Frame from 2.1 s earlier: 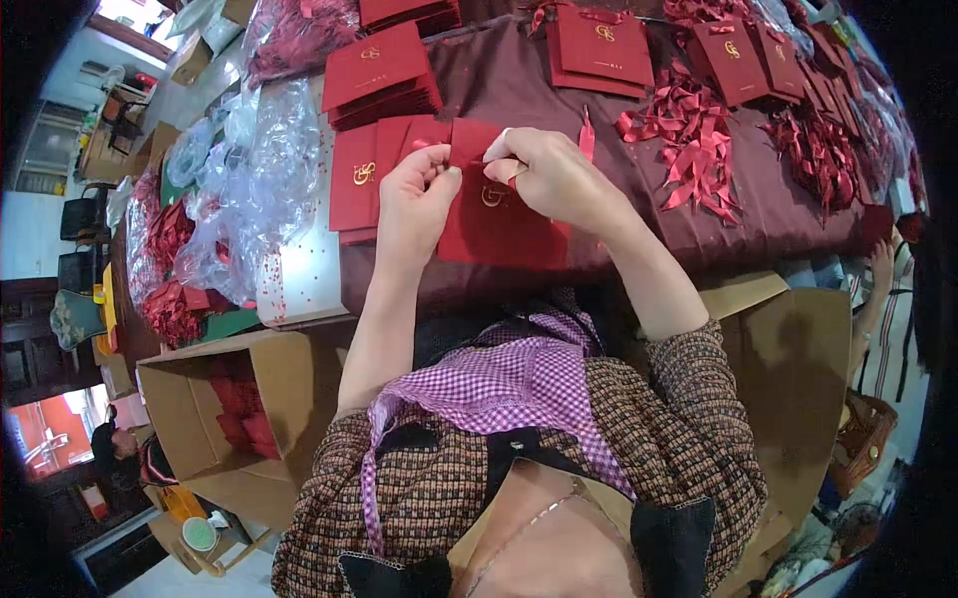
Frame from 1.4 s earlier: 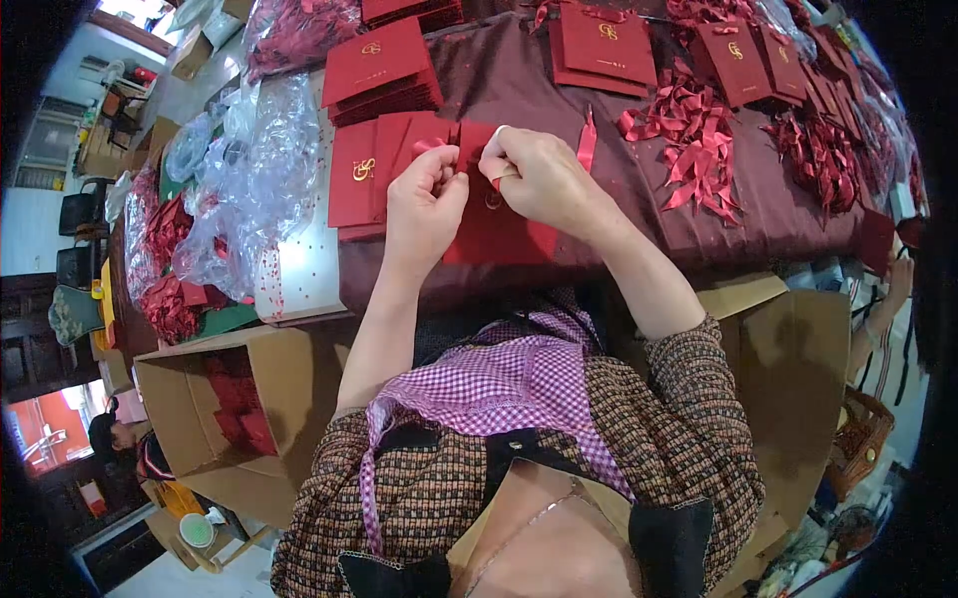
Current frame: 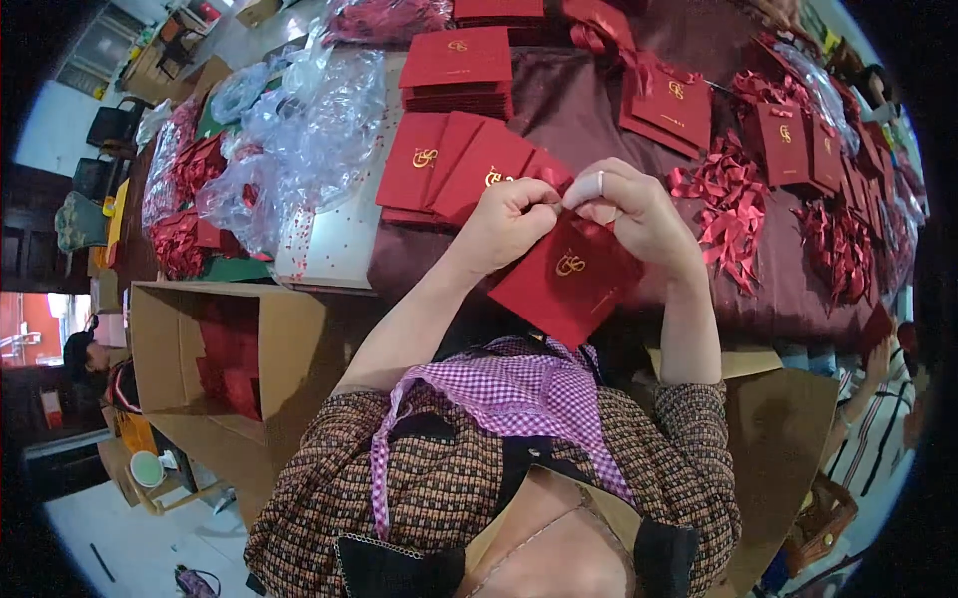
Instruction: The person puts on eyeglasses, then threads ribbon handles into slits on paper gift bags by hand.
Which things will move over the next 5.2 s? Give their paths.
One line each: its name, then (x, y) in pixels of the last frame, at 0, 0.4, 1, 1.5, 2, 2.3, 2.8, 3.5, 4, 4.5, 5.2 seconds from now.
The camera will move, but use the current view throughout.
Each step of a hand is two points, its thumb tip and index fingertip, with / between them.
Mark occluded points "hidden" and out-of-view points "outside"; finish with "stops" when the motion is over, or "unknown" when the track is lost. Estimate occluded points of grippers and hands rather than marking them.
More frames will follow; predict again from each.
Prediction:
red paper gift bag: (572, 272) (584, 272) (564, 235) (552, 195) (568, 195) (575, 199) (576, 196) (590, 194) (585, 180) stops
red satin ribbon: (590, 212) (564, 194) (583, 242) (564, 195) (570, 175) (570, 171) (573, 172) (576, 174) (582, 154) (580, 157) (569, 167)
left hand: (552, 212)/(559, 212) (483, 160)/(491, 157) (522, 204)/(517, 199) (505, 170)/(497, 170) (515, 180)/(517, 169) (524, 204)/(530, 180) (525, 206)/(530, 185) (523, 207)/(529, 195) (525, 186)/(527, 167) (530, 192)/(533, 176) (537, 204)/(543, 189)
right hand: (588, 209)/(575, 198) (618, 217)/(610, 209) (597, 182)/(580, 157) (611, 271)/(596, 259) (574, 230)/(575, 219) (558, 213)/(562, 201) (554, 213)/(560, 203) (550, 223)/(556, 214) (570, 204)/(575, 193) (562, 202)/(568, 197) (563, 211)/(564, 207)

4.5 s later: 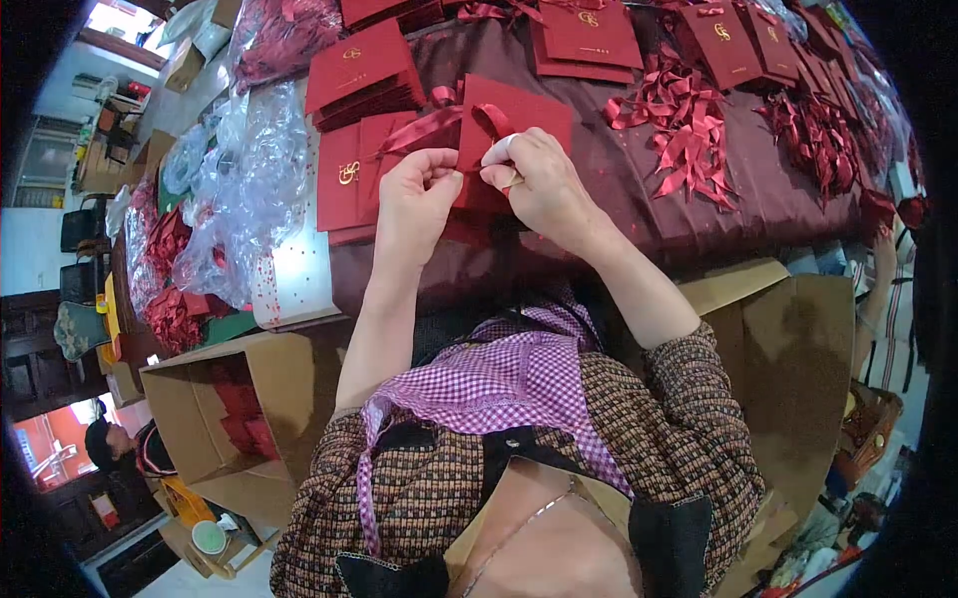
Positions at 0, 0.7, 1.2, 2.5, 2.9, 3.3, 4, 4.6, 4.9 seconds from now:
red paper gift bag: (512, 144) (513, 143) (522, 153) (517, 165) (535, 214) (529, 248) (504, 184) (581, 99) outside
red satin ribbon: (494, 121) (489, 134) (505, 128) (507, 137) (483, 167) (463, 181) (485, 123) (526, 94) (552, 42)
left hand: (458, 172)/(457, 155) (469, 182)/(471, 164) (465, 180)/(464, 160) (468, 192)/(470, 183) (473, 201)/(477, 198) (379, 154)/(394, 152) (428, 148)/(446, 153) (421, 162)/(445, 162) (452, 160)/(470, 157)
right hand: (491, 172)/(496, 165) (498, 180)/(499, 176) (510, 174)/(510, 168) (506, 189)/(508, 186) (510, 197)/(493, 174) (532, 202)/(531, 194) (544, 257)/(502, 178) (621, 101)/(617, 82) outside

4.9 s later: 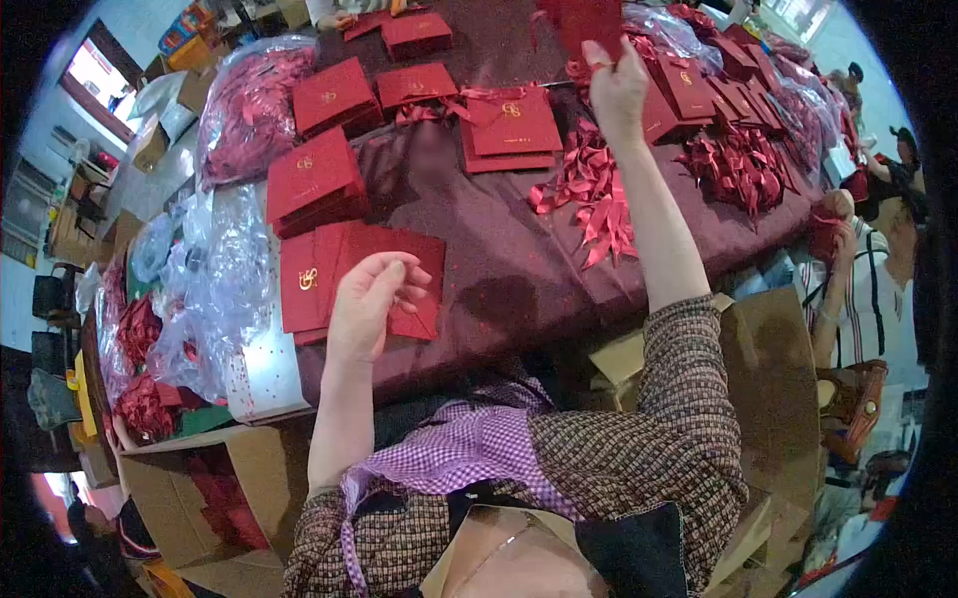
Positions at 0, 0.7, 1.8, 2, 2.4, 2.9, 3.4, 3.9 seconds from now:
red paper gift bag: (587, 24) (553, 52) (536, 54) (510, 99) (512, 96) (503, 140) (518, 132) (521, 134)
stack of red gift bags: (510, 129) (510, 129) (517, 129) (502, 147) (506, 150) (500, 170) (511, 166) (524, 177)
red satin ribbon: (477, 140) (511, 55) hidden hidden hidden (503, 107) (520, 102) hidden
left hand: (397, 264)/(412, 259) (454, 124)/(477, 78) (492, 136)/(467, 130) (479, 132)/(464, 125) (461, 131)/(460, 131) (474, 133)/(468, 144) (485, 127)/(460, 126) (278, 227)/(273, 226)
right hand: (590, 53)/(599, 36) (568, 80)/(573, 61) (553, 84)/(552, 62) (527, 132)/(514, 102) (535, 119)/(519, 92) (511, 183)/(504, 146) (525, 172)/(518, 140) (552, 221)/(548, 206)

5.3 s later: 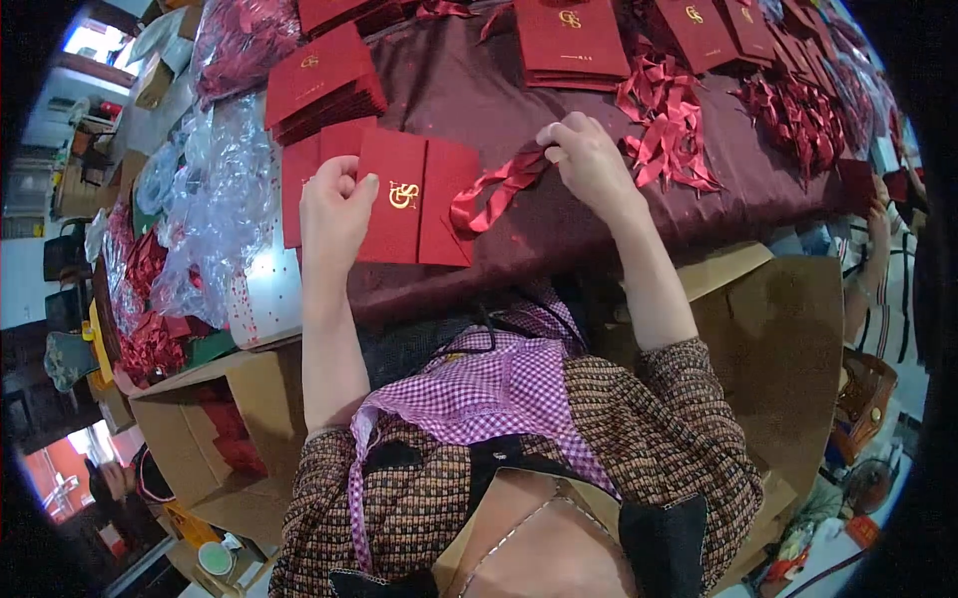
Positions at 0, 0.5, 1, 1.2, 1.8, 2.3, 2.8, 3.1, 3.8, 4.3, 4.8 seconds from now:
red paper gift bag: (415, 197) (431, 177) (443, 188) (449, 193) (455, 200) (461, 210) (470, 208) (466, 212) (478, 221) (485, 219) (485, 217)
red satin ribbon: (497, 187) (532, 124) (488, 151) (565, 167) (564, 164) (567, 168) (467, 165) (454, 171) (553, 210) (556, 209) (436, 163)
left hand: (370, 178)/(357, 168) (379, 168)/(374, 158) (397, 172)/(392, 160) (405, 173)/(402, 162) (416, 177)/(413, 161) (421, 186)/(424, 174) (425, 181)/(432, 157) (429, 186)/(435, 163) (429, 190)/(439, 183) (437, 192)/(442, 187) (332, 163)/(335, 152)
right hand: (556, 149)/(550, 135) (631, 96)/(623, 67) (493, 150)/(491, 136) (455, 158)/(449, 143) (450, 157)/(449, 149) (451, 159)/(455, 153) (472, 168)/(468, 154) (468, 182)/(464, 159) (488, 159)/(455, 158) (478, 153)/(458, 156) (501, 143)/(482, 147)

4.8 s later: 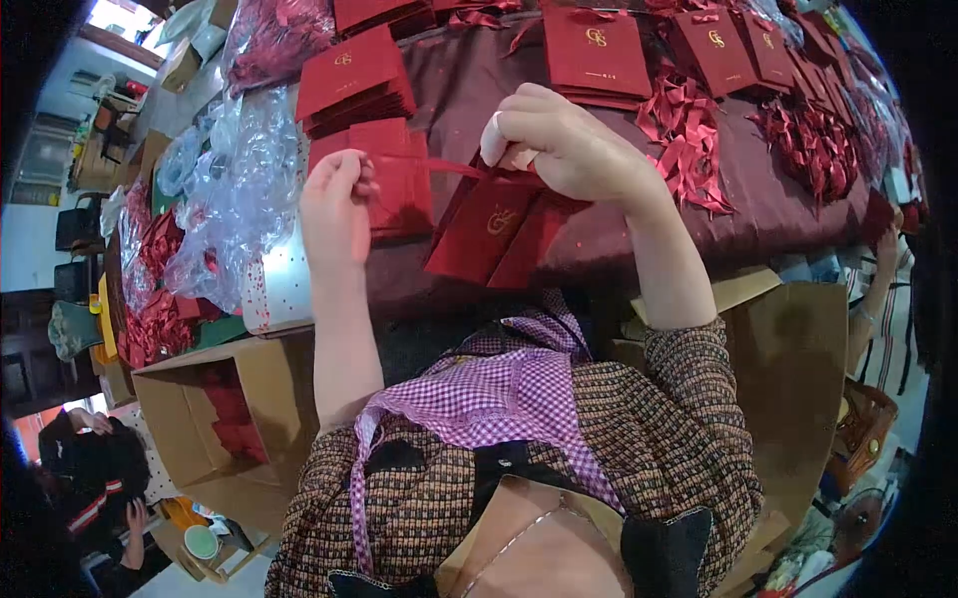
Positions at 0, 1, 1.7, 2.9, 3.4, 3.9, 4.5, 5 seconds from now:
red paper gift bag: (501, 224) (496, 189) (502, 182) (496, 156) (502, 154) (508, 150) (513, 144) (522, 144)
red satin ribbon: (457, 169) (511, 175) (542, 132) (482, 125) (490, 123) (494, 126) (502, 137) (505, 141)
left hand: (356, 162)/(360, 152) (439, 183)/(429, 185) (444, 176)/(438, 181) (453, 188)/(461, 171) (465, 191)/(466, 172) (470, 195)/(471, 175) (477, 201)/(477, 180) (465, 205)/(466, 191)
right hand: (521, 154)/(503, 156) (564, 234)/(553, 226) (620, 135)/(614, 106) (495, 199)/(494, 182) (499, 200)/(511, 193) (502, 194)/(511, 195) (514, 201)/(514, 201) (504, 215)/(516, 216)

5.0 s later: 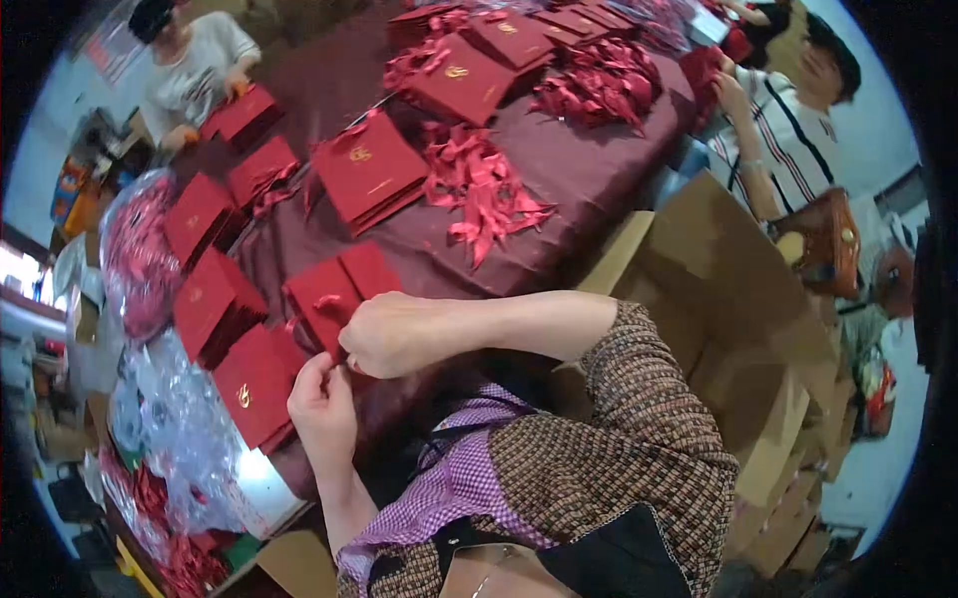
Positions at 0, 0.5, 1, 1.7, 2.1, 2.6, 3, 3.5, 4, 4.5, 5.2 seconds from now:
red paper gift bag: (344, 296) (369, 291) (360, 302) (363, 333) (396, 410) (388, 416) (385, 356) (377, 346) (361, 354) (360, 360) (370, 362)
red satin ribbon: (329, 303) (344, 296) (350, 306) (347, 311) (343, 382) (314, 368) (285, 360) stops
red satin ribbon: hidden hidden hidden hidden hidden hidden hidden (468, 243) (412, 270) stops
left hand: (335, 368)/(329, 356) (341, 356)/(341, 346) (349, 358)/(348, 345) (349, 377)/(349, 368) (309, 371)/(320, 371) (350, 368)/(346, 340) (329, 367)/(322, 359) (332, 358)/(330, 343) (325, 363)/(316, 352) stops
right hand: (362, 361)/(375, 353) (371, 363)/(377, 350) (379, 360)/(389, 351) (384, 357)/(377, 333) (386, 370)/(379, 363) (357, 358)/(356, 361) (415, 261)/(394, 251) (452, 222)/(437, 219) (337, 344)/(327, 334) (334, 342)/(331, 334) (339, 339)/(336, 335)

